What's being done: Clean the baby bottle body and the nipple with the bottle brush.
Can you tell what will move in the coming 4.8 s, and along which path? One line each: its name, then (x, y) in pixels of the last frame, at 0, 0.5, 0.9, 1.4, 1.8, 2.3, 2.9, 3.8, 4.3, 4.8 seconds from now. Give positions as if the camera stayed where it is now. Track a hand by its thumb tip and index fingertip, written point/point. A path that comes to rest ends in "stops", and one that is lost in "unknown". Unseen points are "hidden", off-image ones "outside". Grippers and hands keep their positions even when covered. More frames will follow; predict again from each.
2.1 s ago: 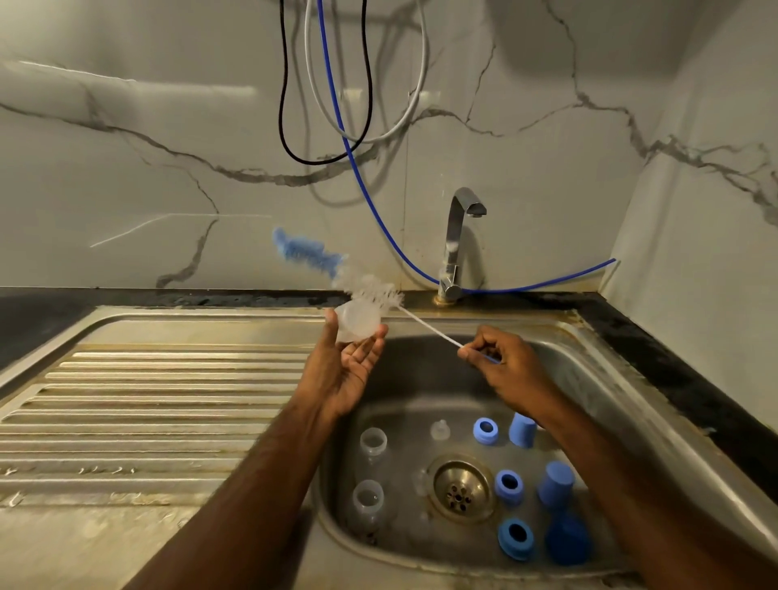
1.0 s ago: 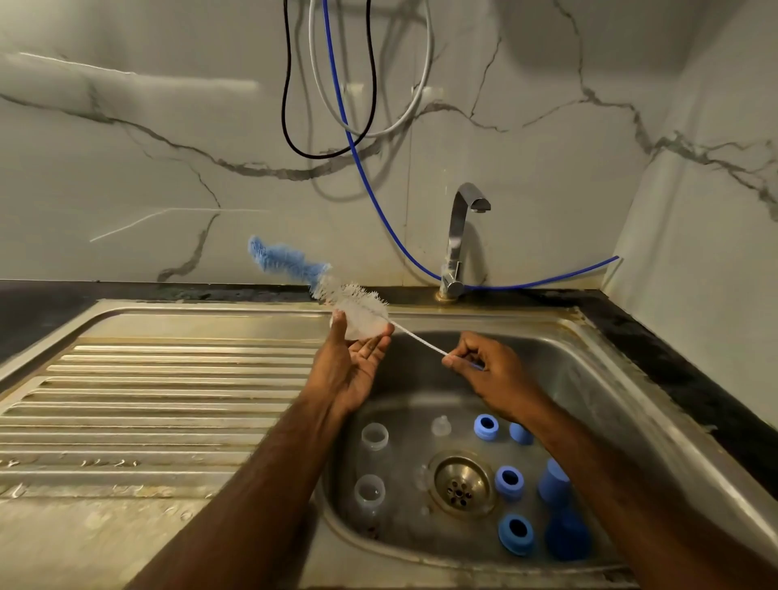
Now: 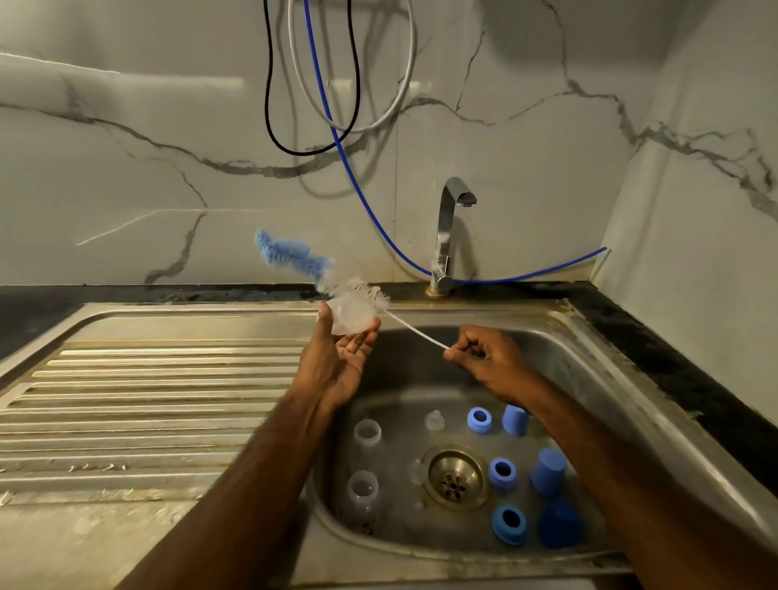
blue and white bottle brush: (367, 297) (364, 301) (358, 309) (376, 295) (370, 298) (372, 306) (391, 287) (399, 329) (403, 329) (420, 317)
clear baby bottle body: (351, 314) (352, 317) (356, 317) (348, 314) (360, 318) (347, 315) (368, 335) (380, 400) (381, 412) (377, 399)
left hand: (328, 304)/(356, 314) (334, 305)/(357, 311) (336, 309)/(361, 314) (326, 304)/(356, 312) (338, 307)/(366, 316) (328, 305)/(355, 312) (376, 333)/(351, 320) (370, 412)/(385, 364) (373, 419)/(391, 364) (432, 414)/(442, 393)
right hand: (447, 354)/(456, 360) (448, 350)/(456, 356) (438, 359)/(448, 365) (455, 350)/(465, 356) (446, 354)/(457, 361) (452, 355)/(461, 361) (464, 344)/(475, 355) (475, 366)/(487, 374) (478, 366)/(490, 374) (490, 361)/(503, 371)

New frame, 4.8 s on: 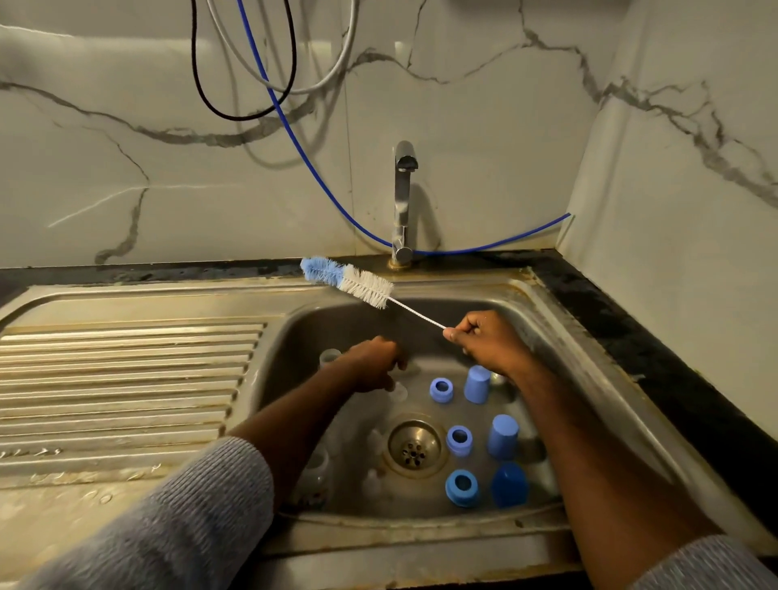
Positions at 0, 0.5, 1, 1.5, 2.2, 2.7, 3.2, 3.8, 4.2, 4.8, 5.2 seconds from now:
blue and white bottle brush: (373, 290) (366, 289) (358, 260) (334, 268) (333, 268) (337, 278) (328, 276) (327, 276) (325, 285) (316, 271) (322, 283)
clear bottle nipple: (397, 392) (408, 375) (333, 308) (330, 292) (335, 291) (332, 299) (326, 296) (324, 293) (322, 300) (316, 291) (320, 299)
left hand: (391, 386)/(402, 365) (397, 377)/(406, 368) (333, 312)/(333, 296) (324, 293)/(342, 296) (340, 300)/(349, 298) (323, 289)/(355, 303) (328, 292)/(336, 300) (326, 291)/(335, 304) (328, 297)/(330, 297) (307, 282)/(325, 288) (313, 291)/(331, 303)
right hand: (444, 332)/(456, 342) (438, 329)/(450, 338) (434, 315)/(421, 320) (412, 329)/(401, 338) (410, 332)/(399, 343) (412, 340)/(404, 352) (400, 348)/(399, 365) (397, 346)/(397, 362) (395, 355)/(394, 375) (386, 348)/(386, 366) (394, 350)/(398, 366)

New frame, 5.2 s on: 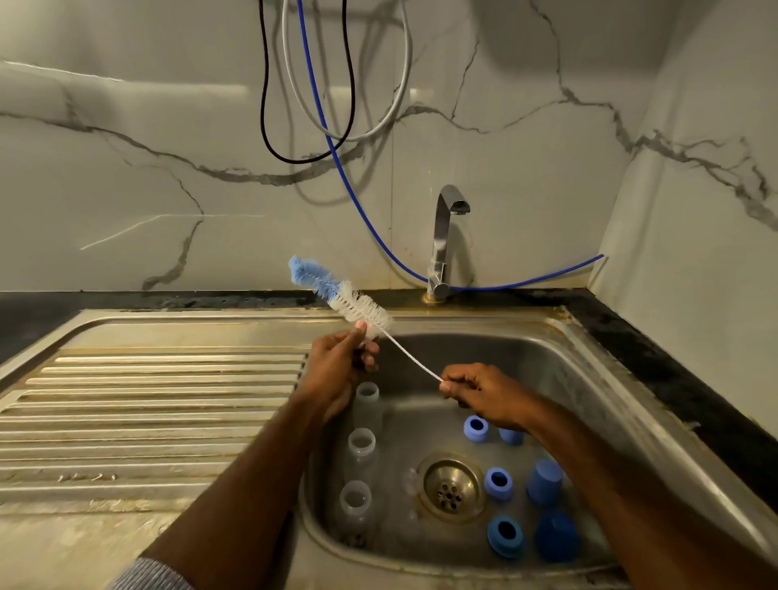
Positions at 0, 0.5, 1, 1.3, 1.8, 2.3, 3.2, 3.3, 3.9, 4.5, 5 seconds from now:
blue and white bottle brush: (370, 316) (368, 310) (371, 313) (372, 317) (371, 318) (372, 315) (369, 315) (373, 310) (369, 300) (370, 301) (371, 314)
clear bottle nipple: (367, 332) (364, 327) (369, 330) (369, 333) (367, 334) (370, 330) (363, 330) (360, 326) (353, 324) (350, 312) (347, 322)
left hand: (361, 324)/(377, 336) (368, 328)/(363, 319) (365, 324)/(375, 332) (371, 329)/(373, 334) (374, 340)/(362, 322) (366, 324)/(383, 334) (374, 335)/(363, 317) (371, 331)/(361, 310) (363, 329)/(360, 316) (350, 316)/(356, 310) (345, 320)/(351, 318)
right hand: (440, 386)/(443, 402) (428, 394)/(433, 409) (433, 393)/(437, 409) (436, 396)/(444, 410) (432, 397)/(436, 412) (434, 395)/(438, 412) (431, 382)/(437, 401) (436, 372)/(440, 390) (438, 367)/(445, 386) (434, 370)/(443, 389) (442, 375)/(448, 394)

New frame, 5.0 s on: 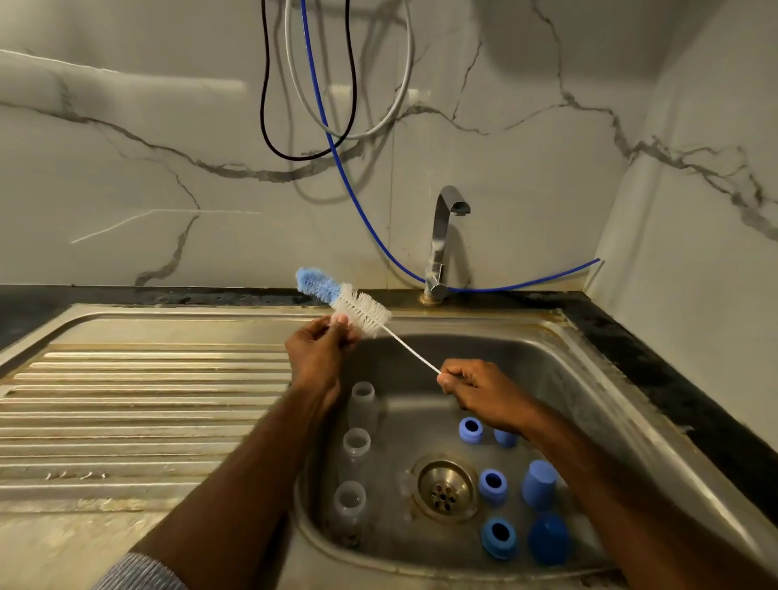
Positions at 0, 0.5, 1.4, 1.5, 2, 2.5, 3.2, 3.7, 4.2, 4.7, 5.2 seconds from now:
blue and white bottle brush: (368, 314) (370, 310) (355, 315) (358, 310) (369, 295) (372, 295) (382, 290) (370, 311) (365, 306) stops
clear bottle nipple: (344, 321) (346, 322) (338, 324) (343, 324) (371, 324) (371, 322) (377, 329) (344, 322) (360, 325) (353, 323) (366, 322)
left hand: (342, 319)/(348, 318) (358, 324)/(347, 319) (342, 328)/(334, 317) (350, 329)/(341, 314) (369, 332)/(374, 321) (370, 328)/(374, 323) (377, 338)/(382, 335) (349, 321)/(346, 311) (367, 329)/(369, 329) (353, 321)/(357, 321) (363, 326)/(369, 322)
right hand: (439, 376)/(445, 395) (439, 371)/(443, 390) (426, 378)/(434, 395) (425, 375)/(434, 392) (423, 373)/(432, 392) (425, 370)/(434, 391) (437, 363)/(443, 382) (444, 376)/(453, 396) (442, 367)/(446, 385) (432, 373)/(438, 391) (434, 372)/(440, 394)

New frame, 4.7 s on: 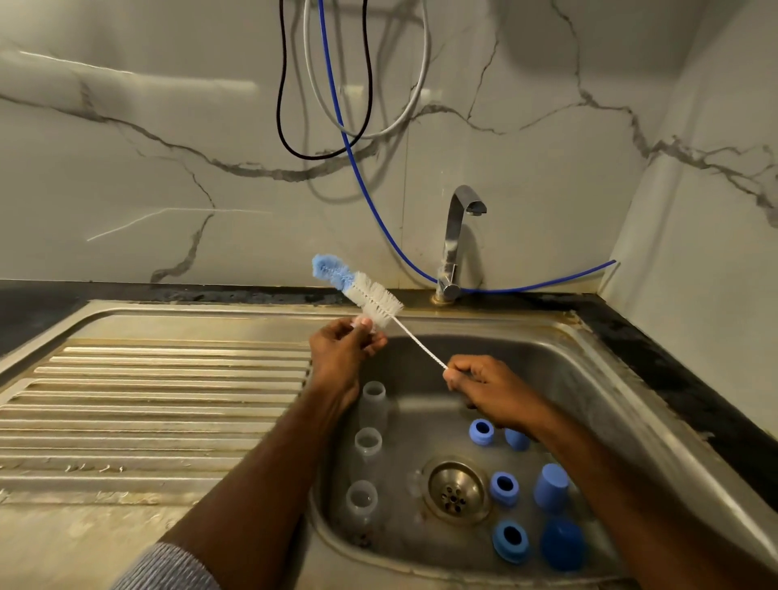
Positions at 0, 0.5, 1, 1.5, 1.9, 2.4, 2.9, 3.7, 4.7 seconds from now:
blue and white bottle brush: (381, 305) (381, 300) (393, 285) (383, 290) (377, 300) (377, 311) (395, 283) (394, 281) (431, 314)
clear bottle nipple: (366, 322) (380, 321) (364, 314) (383, 318) (365, 321) (346, 314) (384, 328) (368, 317) (435, 388)
left hand: (366, 320)/(370, 320) (376, 325)/(382, 322) (358, 317)/(356, 312) (378, 319)/(390, 320) (361, 321)/(369, 323) (341, 311)/(349, 310) (376, 327)/(383, 331) (364, 318)/(370, 316) (434, 394)/(433, 381)
right hand: (445, 373)/(451, 392) (448, 372)/(453, 394) (452, 358)/(456, 379) (432, 368)/(435, 390) (436, 370)/(442, 393) (450, 377)/(455, 396) (451, 362)/(456, 383) (449, 360)/(456, 381) (492, 371)/(496, 390)

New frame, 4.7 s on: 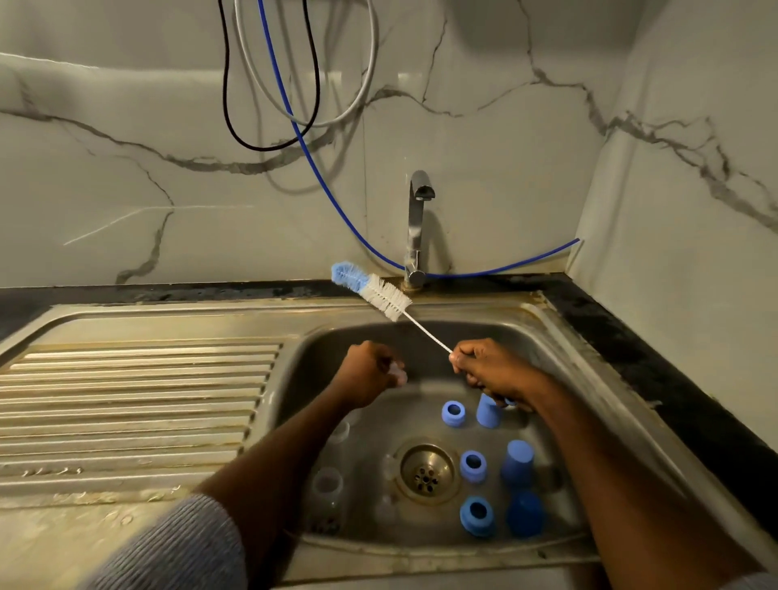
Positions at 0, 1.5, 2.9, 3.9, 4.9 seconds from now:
blue and white bottle brush: (391, 302) (399, 304) (356, 306) (357, 305) (362, 305)
clear bottle nipple: (397, 373) hidden (396, 407) stops
light blue bottle collar ring: (453, 414) (454, 414) (345, 324) (336, 314) (342, 312)
left hand: (401, 379)/(400, 367) (453, 413)/(455, 397) (356, 326)/(344, 316) (344, 317)/(332, 307) (339, 317)/(335, 305)
right hand: (453, 354)/(457, 372) (455, 352)/(460, 371) (428, 360)/(436, 378) (426, 362)/(432, 381) (431, 357)/(436, 374)

